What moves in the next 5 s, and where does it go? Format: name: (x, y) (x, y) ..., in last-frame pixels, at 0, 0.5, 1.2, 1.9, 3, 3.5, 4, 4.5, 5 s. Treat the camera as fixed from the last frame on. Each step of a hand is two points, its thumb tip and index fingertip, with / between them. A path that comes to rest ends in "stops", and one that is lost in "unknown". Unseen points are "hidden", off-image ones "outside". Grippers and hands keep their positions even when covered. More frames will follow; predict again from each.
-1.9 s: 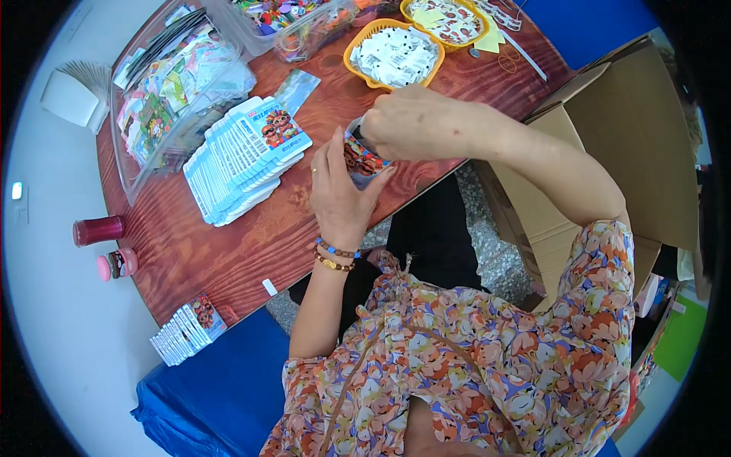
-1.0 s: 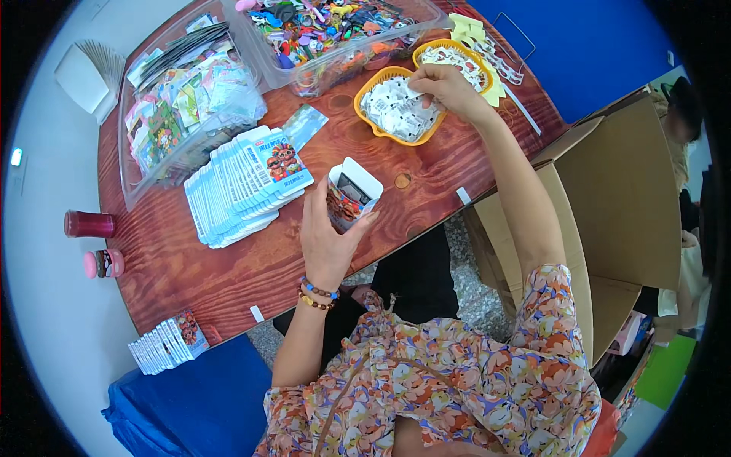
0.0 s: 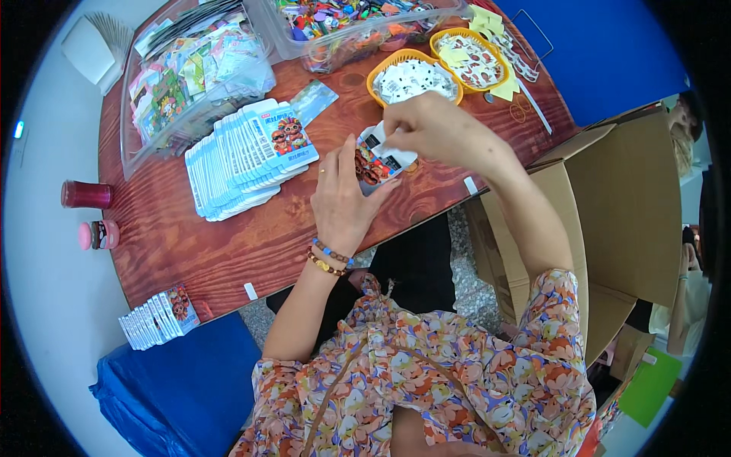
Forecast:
blue cartoon-printed box: (380, 158) (369, 163) (363, 167) (390, 177) (396, 178) (347, 182) (352, 175) (355, 185) (353, 203)
small yellow-backed sticker: hidden hidden (472, 53) (445, 68) hidden (398, 130) (358, 169) (353, 175) hidden
left hand: (390, 183)/(351, 137) (383, 188)/(341, 142) (380, 190)/(337, 146) (400, 206)/(369, 146) (407, 218)/(384, 147) (368, 206)/(326, 161) (370, 197)/(328, 154) (365, 198)/(328, 169) (343, 215)/(340, 199)
right hand: (389, 136)/(395, 131) (441, 59)/(437, 54) (470, 56)/(472, 54) (451, 59)/(449, 67) (401, 120)/(388, 113) (399, 149)/(404, 138) (371, 170)/(371, 173) (374, 192)/(378, 159) (375, 207)/(361, 190)

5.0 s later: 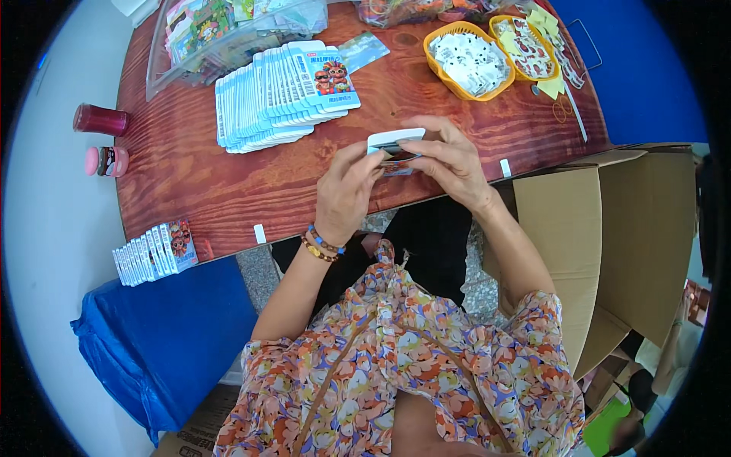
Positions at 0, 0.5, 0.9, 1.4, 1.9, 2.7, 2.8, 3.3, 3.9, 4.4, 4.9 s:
blue cartoon-printed box: (394, 153) (390, 156) (391, 152) (390, 153) (388, 152) (202, 219) (193, 234) (191, 234) (188, 242) stops
blue cartoon-printed box: (331, 79) (331, 79) (331, 79) (331, 79) (331, 79) (331, 79) (331, 79) (339, 86) (378, 168) (387, 147) (384, 159)
left hand: (375, 168)/(378, 149) (370, 164)/(363, 139) (374, 158)/(357, 131) (377, 158)/(379, 119) (374, 151)/(383, 118) (202, 219)/(188, 197) (187, 230)/(173, 210) (199, 215)/(176, 197) (354, 162)/(346, 119) (390, 177)/(359, 118) (385, 173)/(355, 119)
right hand: (410, 166)/(401, 145) (413, 148)/(401, 134) (416, 144)/(396, 126) (417, 146)/(398, 125) (415, 152)/(393, 130) (325, 179)/(312, 169) (317, 184)/(305, 175) (367, 117)/(355, 93) (413, 131)/(409, 119) (404, 121)/(397, 125) (406, 149)/(406, 122)

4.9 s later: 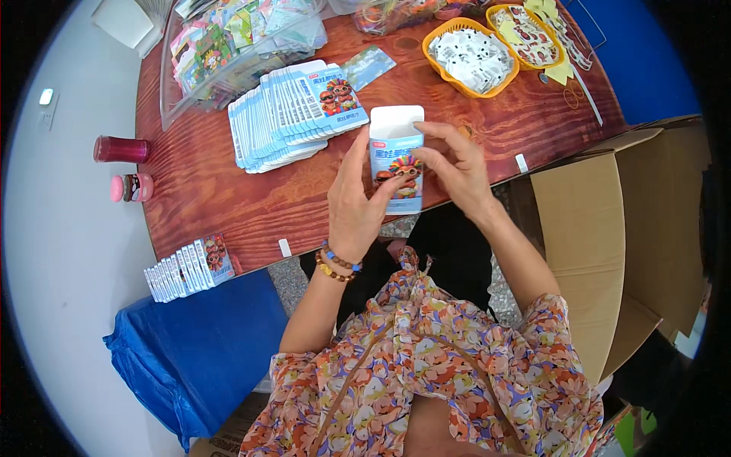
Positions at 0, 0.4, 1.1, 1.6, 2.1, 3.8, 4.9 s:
blue cartoon-printed box: (396, 167) (411, 194) (416, 204) (417, 194) (433, 130) (365, 112) (356, 105)
left hand: (399, 180)/(363, 130) (404, 201)/(395, 157) (406, 206)/(387, 157) (408, 197)/(397, 150) (393, 172)/(346, 120) (376, 136)/(320, 81) (380, 129)/(323, 81)
right hand: (417, 155)/(414, 128) (430, 167)/(422, 151) (427, 160)/(415, 156) (434, 172)/(414, 144) (442, 120)/(430, 115) (369, 76)/(394, 70) outside

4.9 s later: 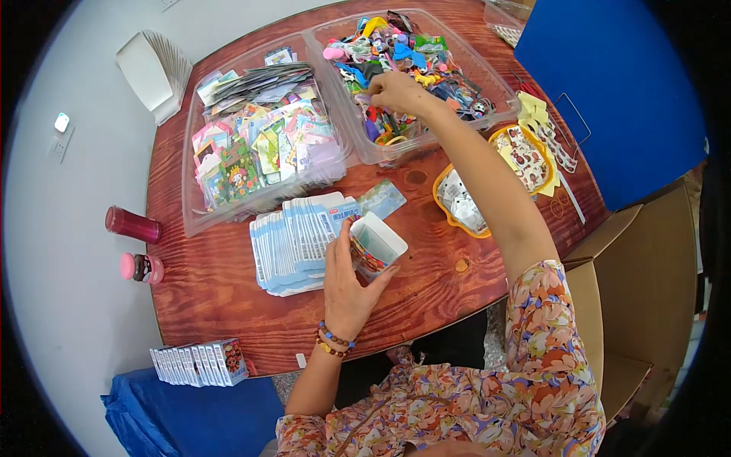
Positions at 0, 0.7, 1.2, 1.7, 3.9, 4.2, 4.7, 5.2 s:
blue cartoon-printed box: (375, 247) (387, 240) (397, 253) (403, 261) hidden (426, 279) stops
small white sachet: hidden hidden hidden hidden (485, 171) (487, 177) (489, 185) (484, 190)
left hand: (394, 268)/(346, 221) (399, 257)/(354, 213) (412, 274)/(369, 230) (416, 281)/(379, 239) unknown
right hand: (374, 102)/(373, 95) (408, 235)/(414, 225) (412, 246)/(404, 235) (425, 258)/(418, 247) (486, 171)/(485, 175) (487, 169)/(487, 173) (482, 173)/(483, 182) (477, 180)/(478, 189)

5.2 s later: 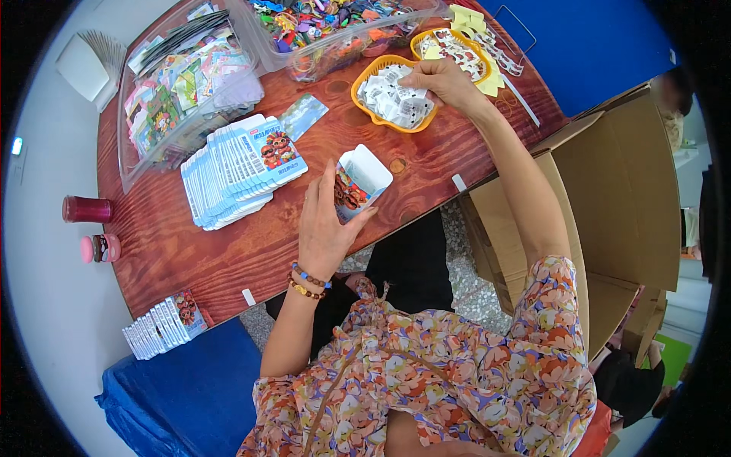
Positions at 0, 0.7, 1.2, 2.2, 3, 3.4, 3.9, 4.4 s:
blue cartoon-printed box: (360, 184) (363, 168) (366, 168) (361, 168) (363, 188) (363, 195) stops
small white sachet: (411, 88) (358, 138) (369, 150) hidden hidden hidden hidden hidden
left hand: (371, 211)/(331, 159) (373, 192)/(331, 144) (377, 193)/(333, 145) (378, 188)/(332, 162) (348, 202)/(349, 182) (350, 203)/(345, 183) (352, 200)/(331, 176) (351, 199)/(350, 169)
right hand: (400, 78)/(405, 89) (367, 142)/(372, 144) (369, 142)/(376, 138) (385, 173)/(383, 150) (387, 185)/(378, 177) (380, 181)/(368, 170) (387, 183)/(366, 171) (382, 192)/(366, 170)

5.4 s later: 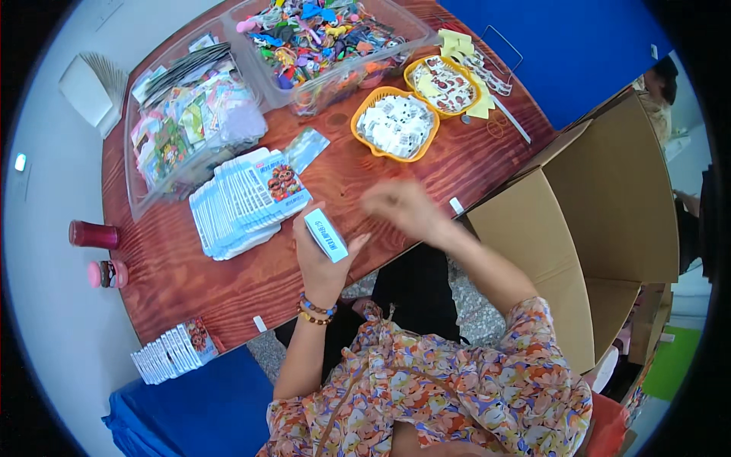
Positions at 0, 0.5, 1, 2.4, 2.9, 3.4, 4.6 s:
blue cartoon-printed box: (326, 236) (348, 220) (343, 214) (205, 330) (237, 319) (195, 344) (201, 341)
blue cartoon-printed box: (283, 184) (283, 184) (283, 184) (283, 184) (283, 184) (283, 184) (281, 238)
left hand: (364, 238)/(319, 207) (381, 245)/(332, 197) (375, 238)/(326, 195) (211, 326)/(202, 326) (262, 320)/(238, 319) (213, 355)/(193, 351) (278, 261)/(270, 245)
right hand: (367, 206)/(363, 199) (434, 89)/(447, 86) (442, 85)/(450, 84) (440, 54)/(437, 43) (265, 296)/(240, 281) (206, 323)/(191, 324) (322, 250)/(298, 241)

